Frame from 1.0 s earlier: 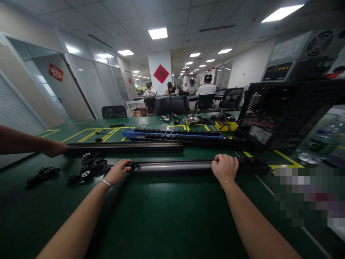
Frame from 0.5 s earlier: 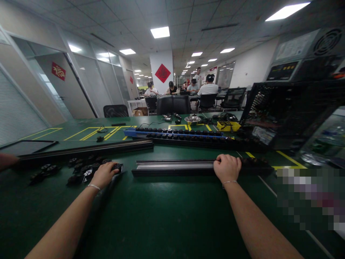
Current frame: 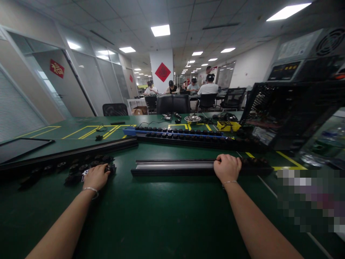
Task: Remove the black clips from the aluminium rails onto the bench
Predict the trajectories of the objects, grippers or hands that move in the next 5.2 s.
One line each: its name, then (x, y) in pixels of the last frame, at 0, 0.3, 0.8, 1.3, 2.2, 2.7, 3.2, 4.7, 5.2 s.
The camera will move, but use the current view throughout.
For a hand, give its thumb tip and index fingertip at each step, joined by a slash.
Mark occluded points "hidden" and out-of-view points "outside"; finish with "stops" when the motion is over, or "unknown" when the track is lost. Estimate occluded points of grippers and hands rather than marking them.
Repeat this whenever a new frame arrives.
long dark aluminium rail: (201, 168) (200, 168) (197, 168) (196, 168) (200, 167) (201, 164) stops
black plastic clip: hidden hidden (224, 162) (221, 161) (204, 161) (186, 159) (172, 157) (139, 158) (122, 162)
left hand: (108, 170)/(107, 165) (128, 162)/(126, 156) (208, 167)/(206, 159) (227, 163)/(222, 159) (206, 163)/(204, 159) (187, 161)/(187, 157) (171, 159)/(172, 155) (137, 160)/(139, 155) (122, 162)/(124, 159)
right hand: (218, 162)/(216, 161) (219, 161)/(216, 160) (237, 164)/(231, 156) (233, 163)/(229, 156) (231, 163)/(228, 157) (231, 161)/(229, 156) stops

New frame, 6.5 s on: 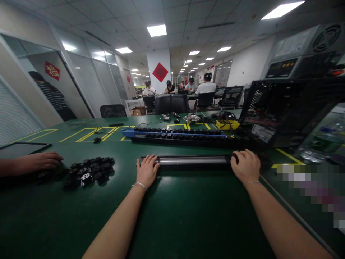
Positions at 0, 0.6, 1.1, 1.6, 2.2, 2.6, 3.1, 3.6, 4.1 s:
black plastic clip: (234, 155) (225, 156) (212, 157) (200, 158) (194, 158) (186, 159) (180, 159) (179, 158) (175, 158)
left hand: (158, 164)/(158, 158) (160, 168)/(158, 159) (161, 167)/(158, 158) (161, 166)/(158, 158) (161, 166)/(159, 158) (161, 166)/(160, 159) (179, 178)/(182, 164) (189, 176)/(187, 160) (183, 173)/(181, 158)
right hand: (233, 158)/(232, 154) (226, 159)/(226, 154) (216, 161)/(215, 158) (206, 164)/(204, 159) (200, 168)/(197, 160) (194, 170)/(190, 165) (190, 174)/(183, 161) (196, 171)/(189, 158) (202, 169)/(195, 157)

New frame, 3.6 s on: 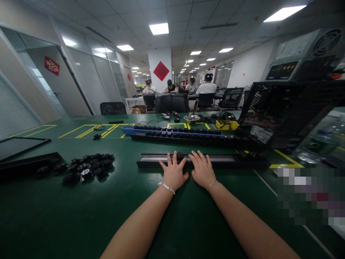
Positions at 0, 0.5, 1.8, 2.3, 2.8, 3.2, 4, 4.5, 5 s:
black plastic clip: (180, 156) (175, 156) (159, 155) (153, 155) (145, 155) (139, 155) (117, 163) stops
left hand: (188, 174)/(186, 158) (183, 171)/(181, 156) (171, 161)/(164, 154) (164, 160)/(157, 154) (154, 157)/(149, 153) (147, 156)/(143, 153) (126, 157)/(123, 161) (162, 159)/(160, 150) (166, 167)/(163, 156)
right hand: (196, 169)/(189, 156) (201, 168)/(195, 156) (201, 167)/(196, 160) (201, 168)/(197, 162) (201, 168)/(197, 162) (202, 167)/(198, 162) (202, 167)/(198, 162) (202, 167)/(197, 161) (232, 158)/(235, 151)

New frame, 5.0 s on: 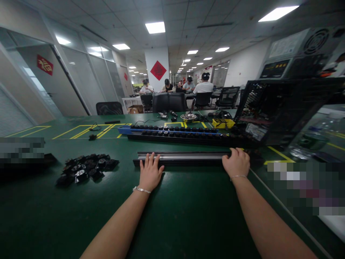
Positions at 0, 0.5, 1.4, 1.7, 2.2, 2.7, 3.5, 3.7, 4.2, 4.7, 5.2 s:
black plastic clip: (233, 153) (225, 153) (210, 154) (205, 154) (196, 154) (191, 155) (187, 154) (184, 155) (178, 154) (171, 155) (164, 154)
left hand: (162, 166)/(159, 155) (161, 165)/(159, 156) (166, 166)/(165, 155) (171, 169)/(173, 157) (181, 171)/(185, 161) (200, 173)/(198, 159) (197, 164)/(191, 155) (195, 163)/(189, 154) (187, 162)/(183, 155) (179, 162)/(176, 155) (173, 161)/(169, 155)
right hand: (227, 155)/(230, 149) (224, 156)/(224, 150) (213, 158)/(209, 149) (209, 159)/(204, 149) (202, 158)/(197, 149) (197, 159)/(191, 150) (205, 163)/(200, 153) (204, 163)/(200, 154) stops

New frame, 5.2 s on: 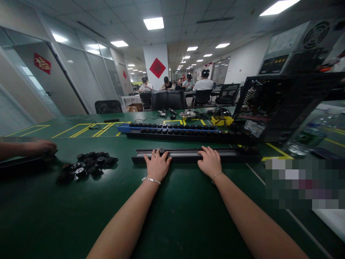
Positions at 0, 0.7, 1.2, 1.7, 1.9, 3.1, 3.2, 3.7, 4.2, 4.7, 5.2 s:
black plastic clip: (162, 151) (153, 152) (145, 152) (140, 152) (138, 152) (104, 157) hidden hidden hidden hidden hidden
black plastic clip: hidden hidden hidden hidden hidden (240, 150) (240, 150) (238, 149) (234, 149) (232, 148) (225, 149)
left hand: (171, 158)/(168, 152) (161, 158)/(158, 152) (154, 157)/(151, 152) unknown
right hand: (201, 160)/(198, 153) (201, 160)/(198, 153) (201, 160)/(198, 154) (202, 160)/(198, 154) (201, 160)/(198, 154) (201, 160)/(198, 154) (201, 160)/(198, 153) (229, 151)/(240, 143) (230, 152)/(237, 145) (228, 152)/(232, 145) (225, 152)/(225, 146)

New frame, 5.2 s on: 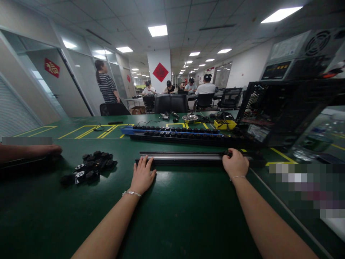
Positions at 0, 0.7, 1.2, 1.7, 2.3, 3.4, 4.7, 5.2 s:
black plastic clip: (229, 153) (220, 153) (211, 154) (201, 155) (194, 155) (187, 154) (172, 153) (166, 153)
right hand: (228, 156)/(228, 150) (224, 156)/(221, 151) (217, 156)/(213, 152) (208, 159)/(203, 153) (202, 162)/(196, 153) (202, 166)/(197, 154) stops

